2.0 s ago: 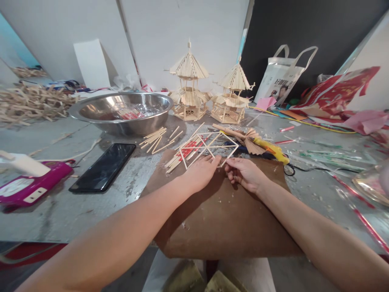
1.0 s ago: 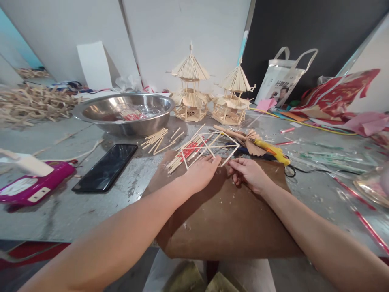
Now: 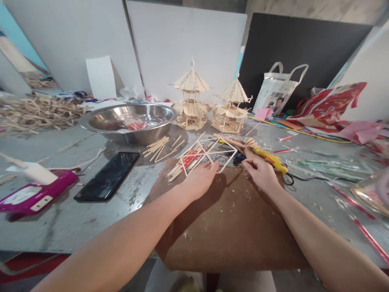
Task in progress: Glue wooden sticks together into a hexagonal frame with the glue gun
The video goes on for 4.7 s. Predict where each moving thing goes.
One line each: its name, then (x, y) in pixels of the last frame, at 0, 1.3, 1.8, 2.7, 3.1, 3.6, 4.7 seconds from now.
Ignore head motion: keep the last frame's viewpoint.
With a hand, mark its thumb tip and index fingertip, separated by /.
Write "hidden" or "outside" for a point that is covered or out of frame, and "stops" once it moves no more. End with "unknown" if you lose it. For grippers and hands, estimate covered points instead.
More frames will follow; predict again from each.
hexagonal wooden stick frame: (206, 153) (236, 152) (213, 149) (214, 156) stops
left hand: (208, 176)/(218, 165) (239, 202)/(271, 182) (216, 176)/(226, 164) (217, 179)/(227, 168) stops
right hand: (245, 164)/(242, 165) (238, 169)/(235, 171) (234, 173)/(232, 173) (235, 175)/(229, 172) (235, 174)/(229, 172) (233, 178)/(229, 172) (232, 178)/(229, 172)

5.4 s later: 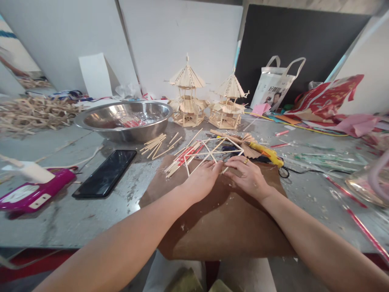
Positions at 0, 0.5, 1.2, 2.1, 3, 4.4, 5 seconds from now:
left hand: (214, 176)/(224, 166) (214, 176)/(223, 165) (213, 176)/(223, 165) (212, 176)/(223, 165) (212, 177)/(223, 165) (217, 176)/(223, 164) (218, 175)/(216, 173)

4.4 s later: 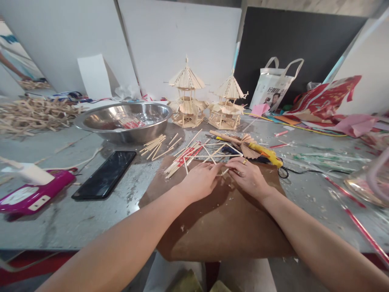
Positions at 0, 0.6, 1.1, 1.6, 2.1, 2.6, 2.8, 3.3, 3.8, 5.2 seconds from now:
left hand: (217, 177)/(223, 165) (217, 176)/(216, 174) stops

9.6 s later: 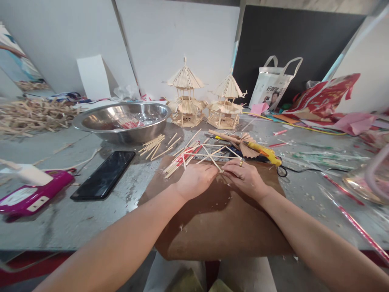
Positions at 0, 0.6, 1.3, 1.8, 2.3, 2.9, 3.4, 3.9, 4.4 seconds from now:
hexagonal wooden stick frame: (210, 157) (210, 156) (210, 157) (209, 157) (208, 157) (207, 146) (221, 154) (223, 155) (224, 158)
left hand: (214, 174)/(215, 176) (215, 174)/(215, 176) (214, 174)/(211, 176) (205, 163)/(200, 168) (202, 164)/(203, 165) (198, 155)/(202, 151) (209, 160)/(214, 156) (211, 162)/(216, 158) (213, 164)/(217, 160)
right hand: (226, 173)/(221, 171) (226, 173)/(221, 172) (227, 174)/(221, 172) (226, 175)/(219, 174) (226, 176)/(219, 175) (245, 158)/(252, 141) (252, 147)/(250, 145) (243, 160)/(240, 149) (256, 149)/(247, 158)

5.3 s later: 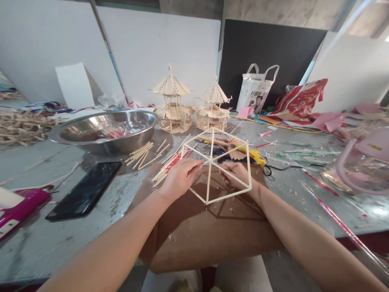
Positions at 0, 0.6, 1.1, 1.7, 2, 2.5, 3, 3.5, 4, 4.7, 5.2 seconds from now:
hexagonal wooden stick frame: (210, 161) (215, 167) (210, 162) (207, 159) (198, 151) (193, 149) stops
left hand: (201, 168)/(204, 165) (207, 174)/(211, 171) (200, 168)/(204, 166) (198, 166)/(202, 163) (190, 159)/(193, 156) (185, 157)/(188, 154) stops
right hand: (219, 167)/(224, 177) (229, 170)/(223, 160) (236, 151)/(236, 155) (224, 163)/(225, 165) (229, 168)/(219, 165) (226, 163)/(223, 169) (242, 146)/(242, 155) (225, 161)/(221, 167) (227, 159)/(232, 172) (250, 143)/(244, 149) (226, 159)/(230, 170)

